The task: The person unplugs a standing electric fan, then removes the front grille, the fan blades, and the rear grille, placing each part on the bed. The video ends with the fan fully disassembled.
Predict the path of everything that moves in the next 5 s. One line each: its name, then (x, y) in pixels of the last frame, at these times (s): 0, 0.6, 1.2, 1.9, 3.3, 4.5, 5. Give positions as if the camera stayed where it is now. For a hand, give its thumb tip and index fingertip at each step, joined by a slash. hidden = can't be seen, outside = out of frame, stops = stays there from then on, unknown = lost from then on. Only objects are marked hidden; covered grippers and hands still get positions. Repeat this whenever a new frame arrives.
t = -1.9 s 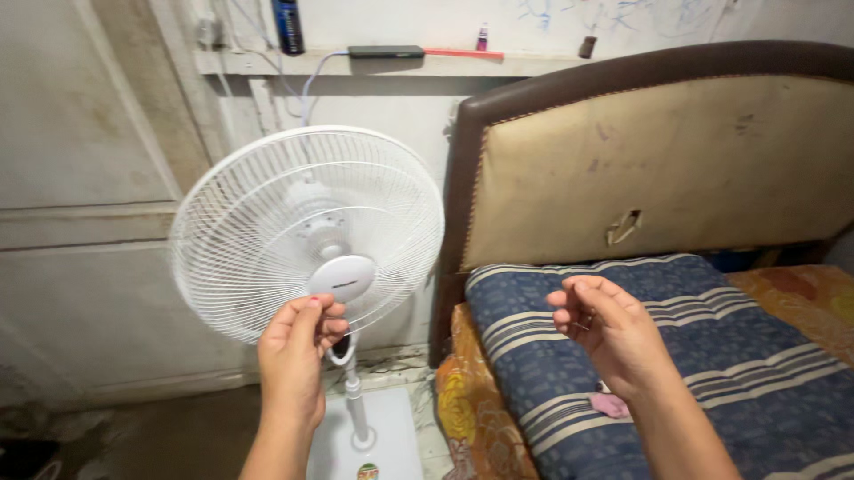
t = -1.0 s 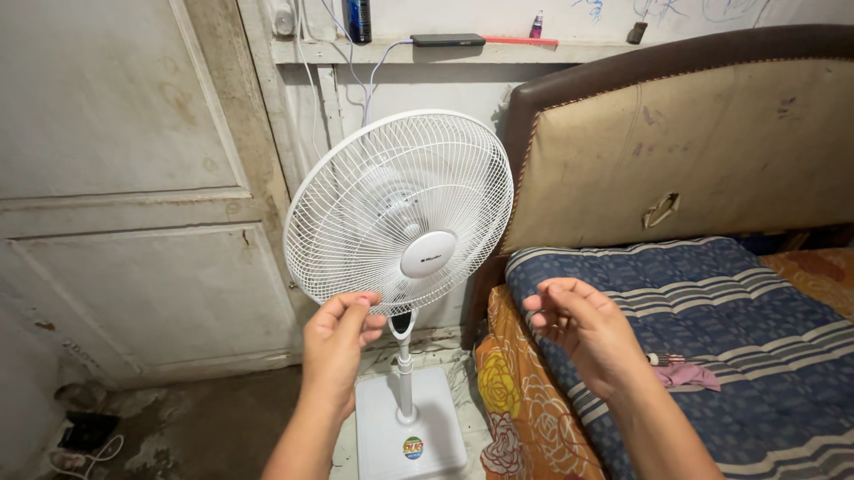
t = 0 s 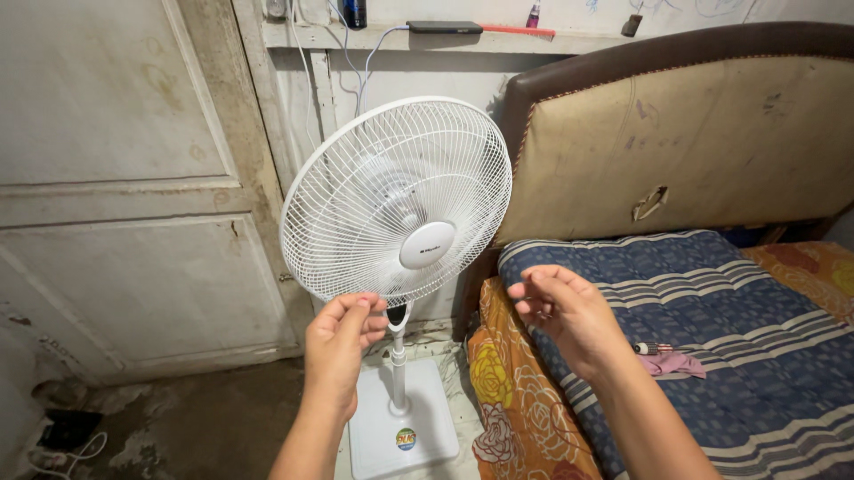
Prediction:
left hand: (364, 301)/(376, 299) (411, 297)/(418, 292) (397, 298)/(389, 297) (384, 319)/(384, 322) (381, 263)/(389, 269) (411, 266)/(399, 253) (412, 214)/(366, 146)
right hand: (538, 274)/(530, 279) (513, 274)/(508, 282) (427, 335)/(421, 323) (422, 327)/(403, 319) (443, 288)/(435, 274) (455, 240)/(454, 218) (471, 174)/(490, 118)

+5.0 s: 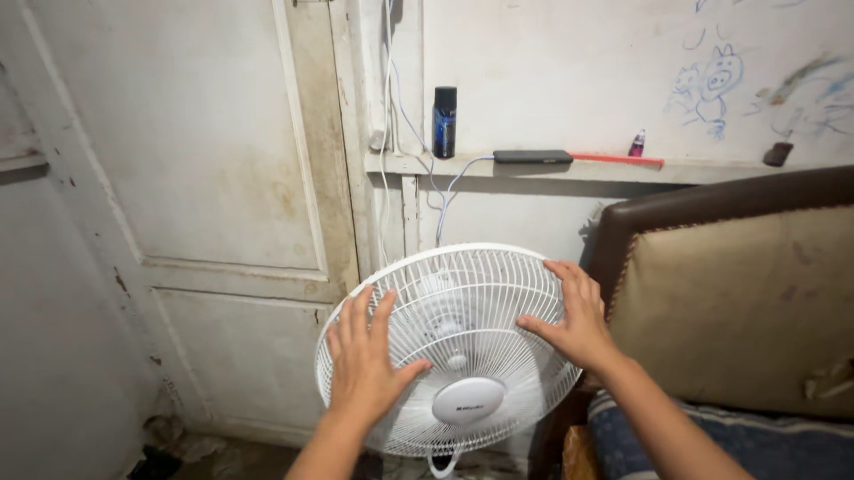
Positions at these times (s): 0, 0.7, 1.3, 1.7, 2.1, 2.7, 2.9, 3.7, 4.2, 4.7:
white standing electric fan: (454, 349) (456, 341) (448, 338) (455, 341) (458, 341) (464, 328) (465, 325) (464, 327) (470, 326) (459, 316)
left hand: (431, 366)/(391, 285) (424, 302)/(402, 250) (414, 293)/(380, 251) (412, 365)/(355, 273) (406, 352)/(358, 270) (417, 315)/(379, 232) (414, 313)/(373, 235) (372, 329)/(328, 307) (382, 293)/(335, 267) (359, 202)/(353, 200)
right hand: (519, 323)/(549, 262) (525, 292)/(531, 238) (513, 285)/(521, 235) (539, 307)/(559, 253) (543, 295)/(558, 252) (555, 277)/(568, 244) (531, 276)/(557, 227) (540, 255)/(554, 229) (539, 255)/(543, 223) (450, 206)/(447, 196)

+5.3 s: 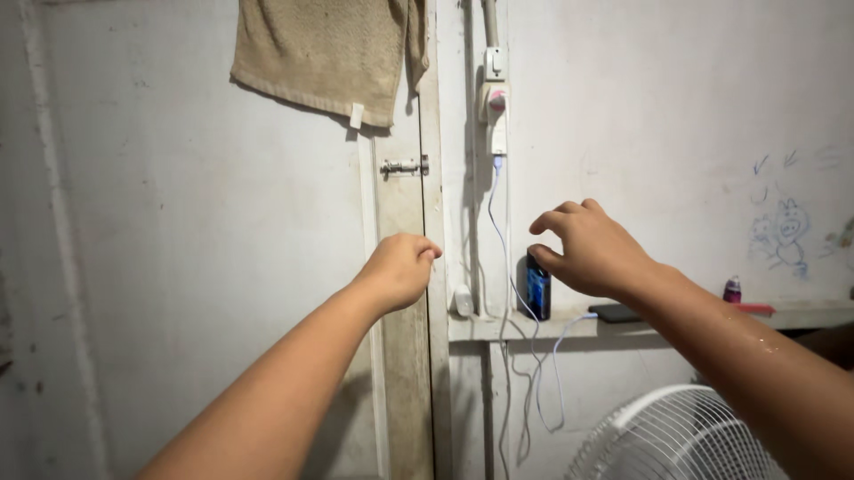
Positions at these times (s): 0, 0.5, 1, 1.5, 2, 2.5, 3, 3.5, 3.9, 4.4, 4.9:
white power plug with cord: (498, 101) (498, 101) (498, 101) (500, 95) (497, 94) (500, 96) (523, 61) (589, 89) (678, 252) (611, 334) (658, 406)
left hand: (428, 253)/(436, 254) (436, 197)/(444, 181) (459, 137)/(468, 123) (468, 119)/(476, 75) (474, 123)/(482, 85) (466, 132)/(486, 82) (484, 117)/(480, 73) (576, 208)/(588, 242) (579, 313)/(585, 330) (600, 335)/(597, 348) (582, 453)/(584, 449)
right hand: (535, 253)/(536, 233) (506, 193)/(510, 170) (495, 107)/(519, 94) (490, 101)/(494, 91) (492, 92)/(495, 96) (497, 93)/(502, 95) (506, 68)/(517, 58) (581, 101)/(587, 82) (695, 211)/(685, 214) (593, 328)/(608, 339) (679, 370)/(679, 373)

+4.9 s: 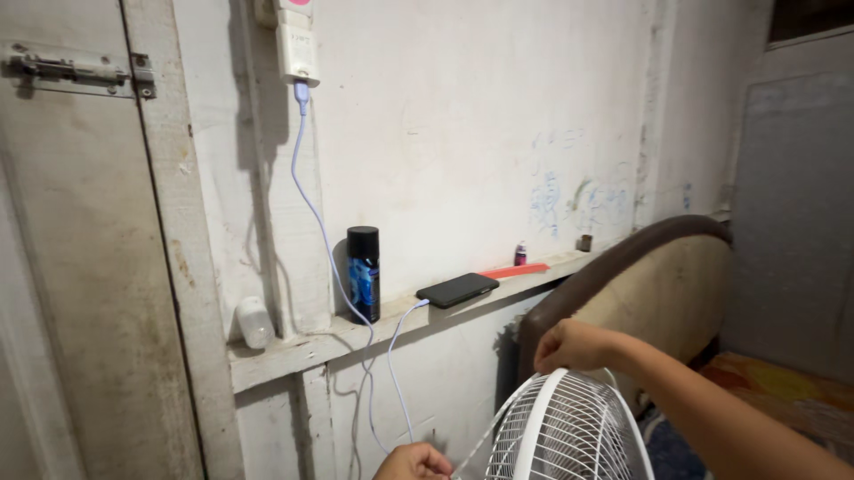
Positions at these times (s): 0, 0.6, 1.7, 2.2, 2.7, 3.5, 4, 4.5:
white standing electric fan: (563, 433) (610, 462) outside stops
left hand: (449, 473)/(449, 466) outside outside/(653, 445) outside/(724, 469) outside outside outside outside
right hand: (541, 368)/(537, 367) (517, 403)/(519, 418) outside (804, 475)/(782, 474) outside outside outside outside

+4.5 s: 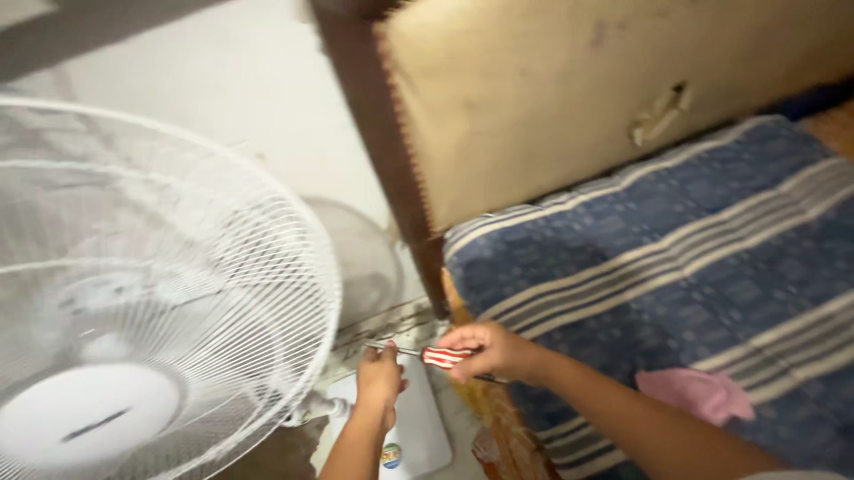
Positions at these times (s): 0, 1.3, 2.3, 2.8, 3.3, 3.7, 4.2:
white standing electric fan: (140, 313) (140, 313) (205, 271) (183, 257) (180, 261) (177, 263) (183, 261)
screwdriver with red and white striped handle: (440, 356) outside (306, 428) (296, 413) (298, 404) (310, 392) (318, 386)
left hand: (392, 344)/(396, 346) outside (244, 447)/(245, 432) (228, 455)/(229, 435) (228, 452)/(233, 435) (242, 452)/(240, 436) (248, 450)/(246, 436)
right hand: (459, 375)/(439, 352) outside (338, 430)/(340, 419) (325, 412)/(319, 405) (335, 403)/(318, 376) (338, 397)/(333, 374) (358, 374)/(345, 357)

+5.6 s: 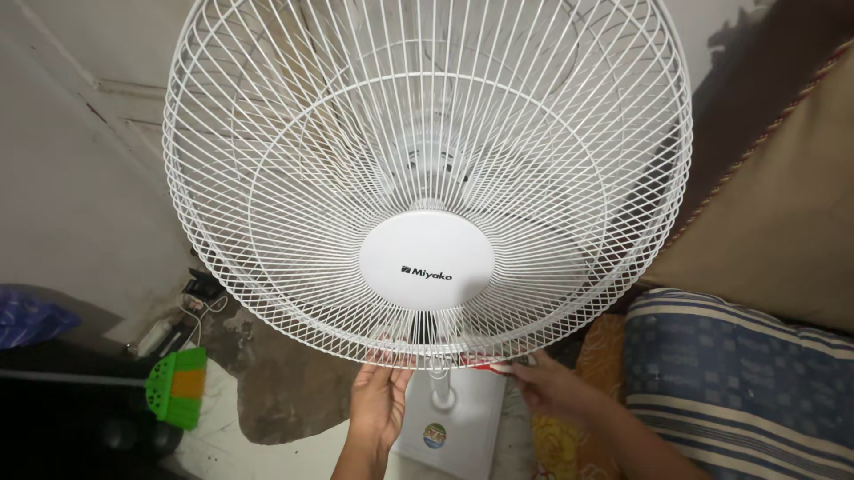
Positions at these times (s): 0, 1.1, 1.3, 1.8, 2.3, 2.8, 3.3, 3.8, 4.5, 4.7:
right hand: (521, 362)/(515, 365) (524, 350)/(526, 385) (517, 353)/(511, 366) (523, 354)/(508, 365) (507, 368)/(490, 347) (528, 352)/(518, 361) (516, 359)/(506, 367) (516, 365)/(504, 384) (510, 370)/(501, 355) (508, 376)/(499, 374)

